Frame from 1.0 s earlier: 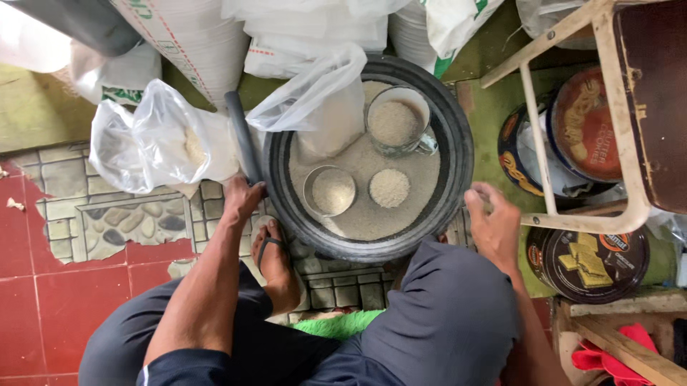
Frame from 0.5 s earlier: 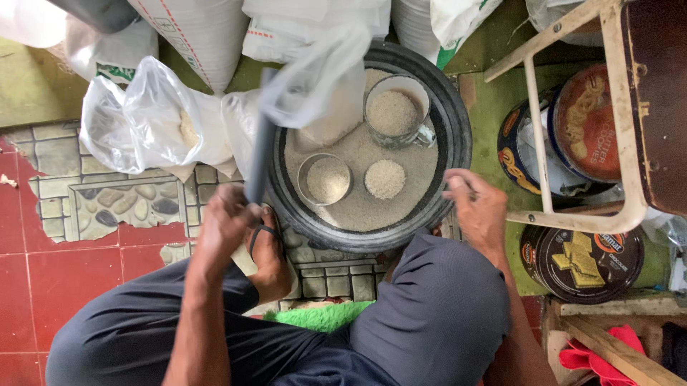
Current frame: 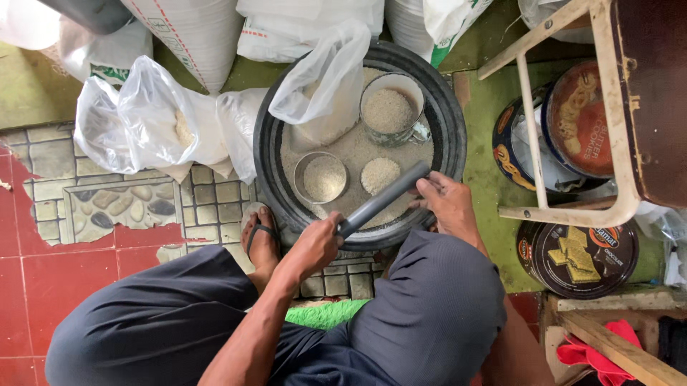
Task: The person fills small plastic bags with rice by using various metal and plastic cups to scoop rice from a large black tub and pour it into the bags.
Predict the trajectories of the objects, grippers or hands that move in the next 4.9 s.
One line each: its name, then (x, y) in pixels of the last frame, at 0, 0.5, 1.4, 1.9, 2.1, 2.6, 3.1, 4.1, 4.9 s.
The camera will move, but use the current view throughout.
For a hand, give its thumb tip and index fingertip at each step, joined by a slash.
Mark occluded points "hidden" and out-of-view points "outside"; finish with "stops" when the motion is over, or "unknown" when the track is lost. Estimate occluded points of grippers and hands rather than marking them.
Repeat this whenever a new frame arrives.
gray plastic pipe: (384, 199) (387, 193) (381, 185) (227, 106) (246, 125) (247, 131) (243, 138) stops
metal measuring cup with handle: (380, 176) (380, 176) (380, 176) (380, 176) (380, 176) (380, 176) (388, 169) (396, 166) (387, 164)
left hand: (340, 241)/(342, 226) (347, 220)/(346, 221) (339, 222)/(340, 209) (246, 156)/(256, 165) (246, 162)/(248, 181) (253, 175)/(238, 172) (327, 187)/(332, 194) (376, 172)/(371, 151) (315, 186)/(306, 171)
right hand: (411, 179)/(423, 172) (415, 172)/(433, 166) (421, 171)/(415, 188) (430, 199)/(441, 192) (427, 198)/(438, 190) (364, 205)/(375, 157) (386, 193)/(389, 149) (412, 172)/(400, 157) (407, 167)/(415, 138)

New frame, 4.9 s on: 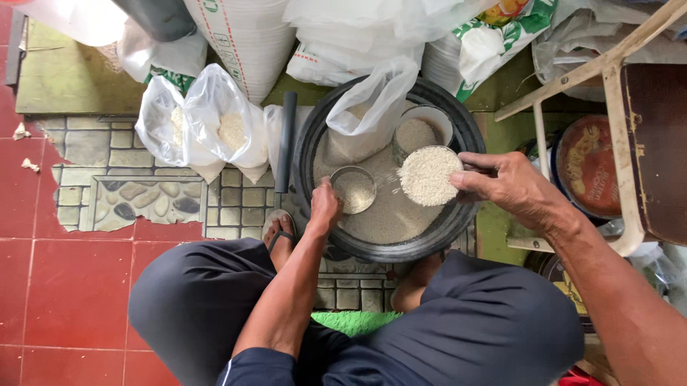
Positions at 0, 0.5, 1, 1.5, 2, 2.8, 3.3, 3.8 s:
metal measuring cup with handle: (430, 176) (436, 174) (439, 171) (444, 161) (433, 156) (432, 152) (427, 150) (434, 150)
wide round metal cup: (352, 190) (375, 189) (373, 186) (375, 183) (376, 185) (380, 193) stops
left hand: (337, 199)/(330, 184) (360, 196)/(359, 196) (364, 194)/(359, 177) (369, 189)/(363, 171) (359, 192)/(353, 176) (350, 182)/(345, 179) (335, 154)/(327, 161) (363, 106)/(344, 137)
right hand: (452, 178)/(456, 157) (458, 181)/(468, 158) (460, 177)/(478, 152) (464, 167)/(484, 146) (448, 165)/(470, 141) (449, 163)/(473, 139) (443, 155)/(465, 132) (449, 158)/(476, 133)

